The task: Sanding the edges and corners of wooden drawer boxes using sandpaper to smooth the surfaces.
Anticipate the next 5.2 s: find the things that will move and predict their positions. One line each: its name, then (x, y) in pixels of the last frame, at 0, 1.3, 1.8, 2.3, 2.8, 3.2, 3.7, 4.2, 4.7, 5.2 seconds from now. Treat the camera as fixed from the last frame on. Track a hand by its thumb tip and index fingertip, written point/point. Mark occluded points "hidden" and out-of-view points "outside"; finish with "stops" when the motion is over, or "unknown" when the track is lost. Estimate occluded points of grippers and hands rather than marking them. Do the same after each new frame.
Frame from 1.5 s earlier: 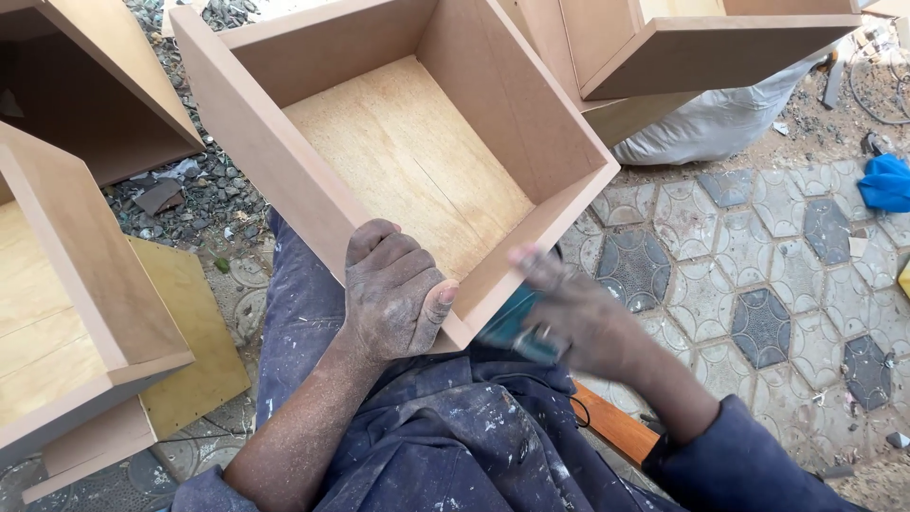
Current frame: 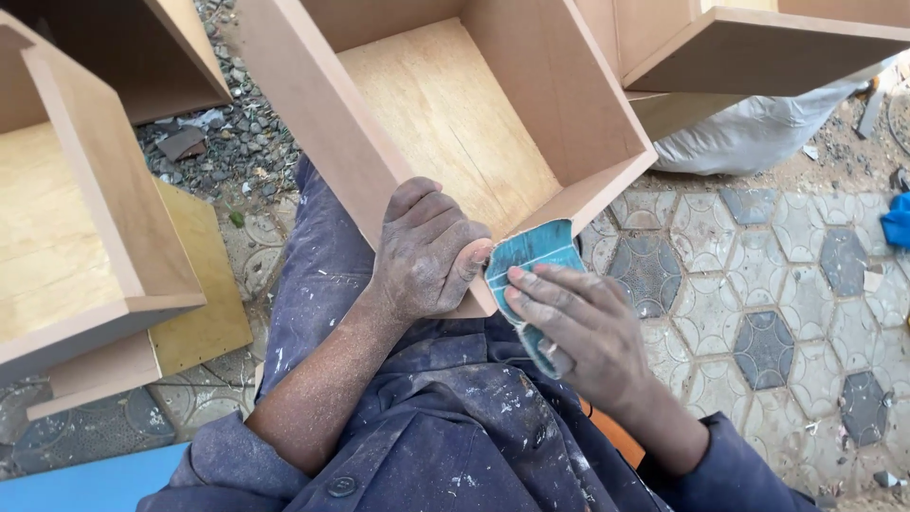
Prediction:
wooden drawer box: (444, 121) (444, 141) (450, 131) (455, 125) (470, 129) (470, 135) (487, 136) (489, 132) (479, 132) (530, 132)
folded blue sandpaper: (536, 282) (550, 293) (533, 266) (536, 263) (542, 279) (613, 248) (579, 288) (587, 275) (550, 302) (528, 358)
left hand: (491, 245)/(485, 243) (467, 238)/(492, 226) (463, 244)/(486, 230) (468, 238)/(484, 226) (459, 232)/(481, 233) (454, 233)/(473, 238) (465, 237)/(481, 244) (465, 232)/(482, 241) (475, 233)/(489, 229) (566, 247)/(548, 250)
right hand: (520, 321)/(507, 295) (536, 332)/(526, 318) (535, 330)/(529, 298) (526, 310)/(500, 282) (528, 330)/(513, 301) (640, 264)/(621, 265) (577, 311)/(570, 305) (609, 281)/(592, 278) (543, 317)/(554, 316) (574, 383)/(546, 376)

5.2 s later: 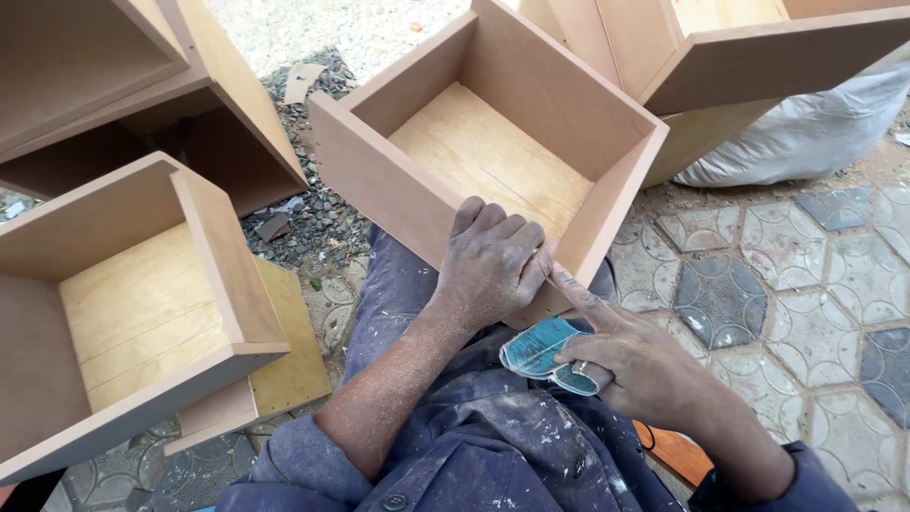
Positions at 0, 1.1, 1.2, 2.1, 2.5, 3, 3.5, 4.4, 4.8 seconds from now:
wooden drawer box: (486, 159) (477, 153) (462, 147) (405, 161) (406, 189) (418, 162) stops
folded blue sandpaper: (549, 354) (599, 281) (587, 281) (616, 220) (567, 246) (583, 238) (611, 151) (651, 128) (656, 128)
left hand: (547, 245)/(533, 252) (583, 236)/(537, 239) (567, 229)/(532, 230) (475, 235)/(443, 240) (516, 248)/(491, 239) (474, 290)/(478, 234) (496, 284)/(509, 231) (518, 284)/(525, 229) (527, 265)/(522, 228)
right hand: (599, 371)/(568, 368) (631, 304)/(612, 291) (609, 295)/(597, 289) (636, 227)/(632, 229) (593, 246)/(579, 248) (610, 250)/(605, 239) (604, 179)/(578, 167) (675, 156)/(646, 128) (686, 157)/(657, 131)

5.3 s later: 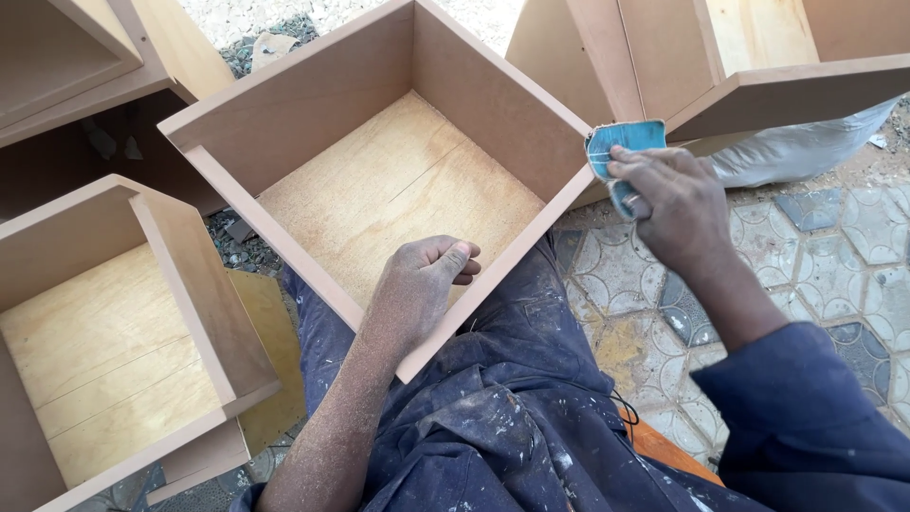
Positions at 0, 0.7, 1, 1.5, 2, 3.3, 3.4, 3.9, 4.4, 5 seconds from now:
wooden drawer box: (390, 189) (394, 179) (378, 181) (390, 184) (378, 187) (370, 190) (371, 194) (375, 185) (379, 188) (370, 196)
folded blue sandpaper: (624, 154) (521, 257) (594, 139) (466, 274) (504, 221) (614, 157) (576, 199) (504, 303) (634, 129) (473, 310)
left hand: (464, 248)/(480, 257) (436, 215)/(459, 217) (426, 218)/(436, 220) (380, 249)/(372, 292) (376, 258)/(379, 290) (379, 256)/(384, 295) (380, 257)/(378, 294) (383, 256)/(380, 290) (389, 248)/(392, 293) (388, 255)/(384, 288)
right hand: (628, 184)/(612, 169) (511, 295)/(508, 281) (606, 168)/(585, 155) (468, 316)/(452, 299) (501, 251)/(490, 247) (644, 161)/(641, 174) (608, 201)/(586, 200) (512, 322)/(521, 310) (660, 129)/(669, 156) (477, 351)/(449, 332)

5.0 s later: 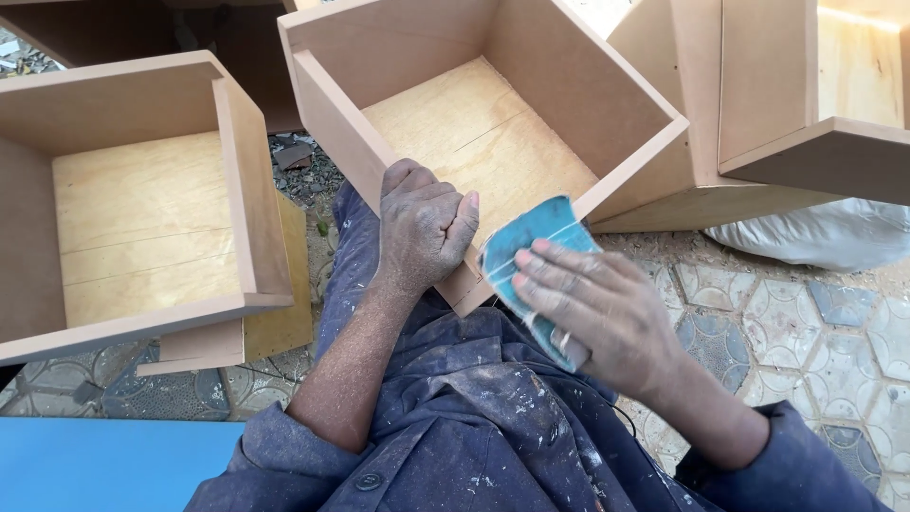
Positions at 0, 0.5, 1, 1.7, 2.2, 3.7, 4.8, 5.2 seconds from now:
wooden drawer box: (476, 135) (479, 133) (473, 143) (473, 133) (474, 143) (472, 129) (446, 133) (450, 135)
folded blue sandpaper: (540, 267) (538, 254) (563, 212) (542, 255) (648, 165) (597, 246) (611, 163) (643, 141)
left hand: (477, 193)/(454, 229) (476, 184)/(455, 222) (475, 180)/(460, 221) (482, 178)/(467, 212) (481, 175)/(468, 208) (488, 247)/(476, 254) (478, 252)/(481, 260) (479, 253)/(478, 264)
right hand: (533, 307)/(511, 282) (528, 293)/(517, 274) (566, 240)/(553, 230) (547, 278)/(536, 274) (658, 180)/(645, 181) (606, 245)/(604, 248) (604, 186)/(603, 178) (645, 158)/(644, 157)

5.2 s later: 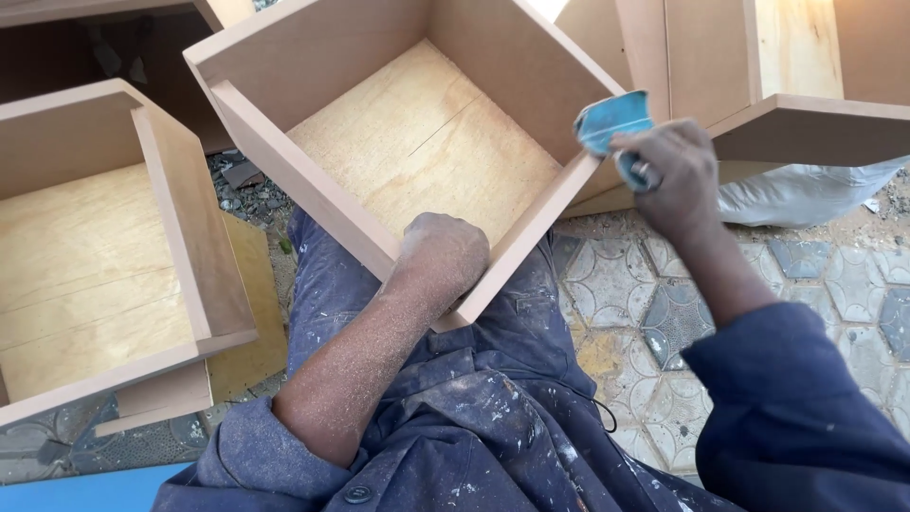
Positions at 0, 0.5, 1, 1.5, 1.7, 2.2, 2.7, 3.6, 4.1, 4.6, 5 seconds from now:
wooden drawer box: (415, 135) (426, 132) (430, 130) (437, 126) (438, 129) (440, 132) (429, 133) (428, 128) (429, 138) (449, 147) (446, 149)
folded blue sandpaper: (616, 131) (538, 351) (610, 205) (522, 307) (611, 202) (590, 225) (640, 179) (621, 194) (474, 357) (483, 343) (576, 336)
left hand: (456, 256)/(457, 267) (460, 252)/(455, 258) (462, 244)/(451, 262) (455, 243)/(445, 258) (456, 241)/(448, 257) (460, 246)/(448, 263) (458, 247)/(445, 263) (466, 243)/(452, 258) (499, 203)/(467, 224) (442, 288)/(417, 221) (557, 268)/(511, 232)
right hand: (618, 149)/(617, 147) (554, 355)/(549, 357) (633, 201)/(618, 215) (542, 310)/(540, 323) (639, 206)/(620, 210) (615, 225)/(609, 233) (658, 178)/(655, 182) (651, 189)/(628, 193) (507, 377)/(487, 362) (503, 363)/(506, 355) (581, 354)/(597, 367)

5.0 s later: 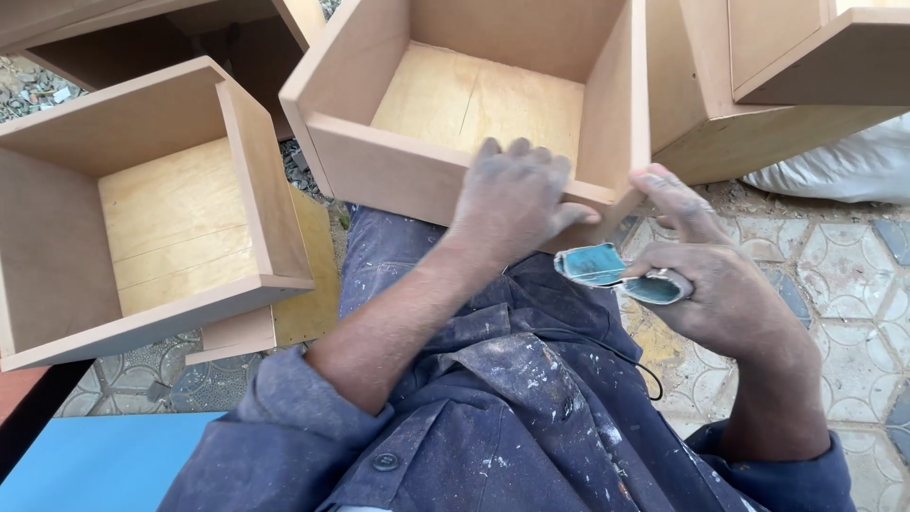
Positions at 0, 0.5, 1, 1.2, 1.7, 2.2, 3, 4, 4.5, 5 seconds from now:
wooden drawer box: (472, 97) (485, 111) (494, 130) (489, 138) (493, 132) (474, 125) (451, 123) (452, 111) (447, 123) (445, 121)
folded blue sandpaper: (614, 272) (629, 269) (644, 248) (677, 224) (696, 212) (687, 214) (723, 144) (668, 174) (675, 169) (716, 139)
left hand: (595, 212)/(545, 180) (606, 221)/(571, 209) (553, 240)/(498, 252) (540, 248)/(536, 219) (621, 244)/(563, 241) (702, 128)/(691, 96) (707, 132)/(678, 82) (699, 123)/(669, 82) (689, 119)/(667, 75) (686, 123)/(667, 73)
right hand: (620, 289)/(638, 302) (653, 280)/(651, 289) (662, 248)/(666, 269) (676, 232)/(671, 222) (700, 218)/(706, 225) (701, 227)/(696, 218) (686, 159)/(718, 131) (643, 174)/(649, 173) (654, 174)/(664, 161) (680, 158)/(711, 123)

